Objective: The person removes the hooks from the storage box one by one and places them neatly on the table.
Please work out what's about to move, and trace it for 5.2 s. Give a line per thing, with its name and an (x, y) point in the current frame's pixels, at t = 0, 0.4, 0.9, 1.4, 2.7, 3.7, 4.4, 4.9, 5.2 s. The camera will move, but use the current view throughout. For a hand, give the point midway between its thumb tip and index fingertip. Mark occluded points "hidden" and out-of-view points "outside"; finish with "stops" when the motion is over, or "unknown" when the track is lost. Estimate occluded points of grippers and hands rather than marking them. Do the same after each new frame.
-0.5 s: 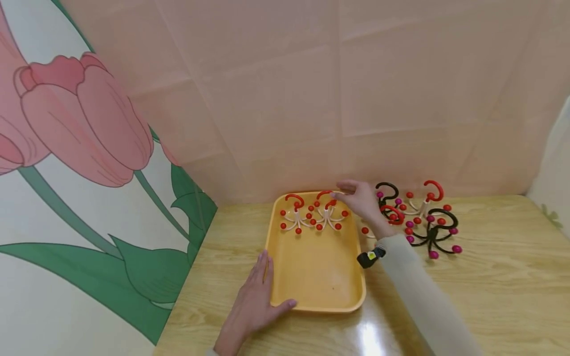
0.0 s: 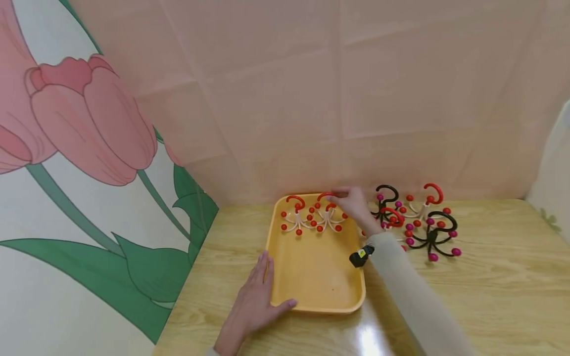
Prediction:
white multi-arm hanger with red hook and red beads: (326, 216) (326, 214) (325, 215) (325, 213) (353, 223) (391, 256) (390, 263) stops
right hand: (340, 194) (339, 198) (338, 199) (338, 197) (370, 204) (416, 238) (412, 245) stops

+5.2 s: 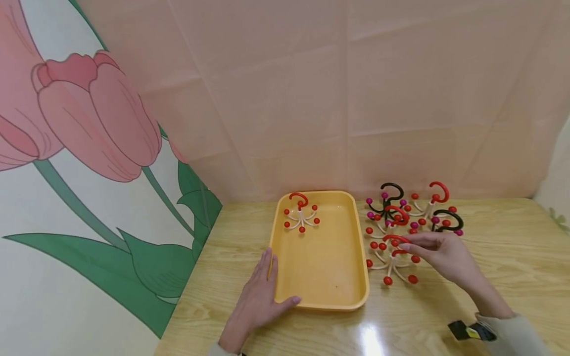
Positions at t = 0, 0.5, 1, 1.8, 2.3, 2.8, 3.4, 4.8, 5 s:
white multi-arm hanger with red hook and red beads: (301, 214) (301, 214) (301, 214) (301, 214) (301, 214) (301, 214) (300, 213) (311, 199) (324, 198)
right hand: (414, 244) (412, 242) (393, 227) (335, 199) (321, 193) (314, 197) (311, 198) (325, 180) (343, 178)

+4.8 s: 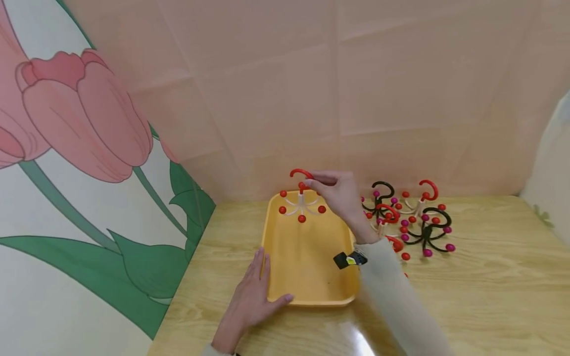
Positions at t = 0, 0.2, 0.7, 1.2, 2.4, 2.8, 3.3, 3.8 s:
white multi-arm hanger with red hook and red beads: (302, 198) (314, 197) (373, 204) (428, 234) (440, 264) stops
right hand: (316, 179) (333, 177) (408, 185) (466, 210) (471, 251) (469, 251) (467, 255) (468, 255)

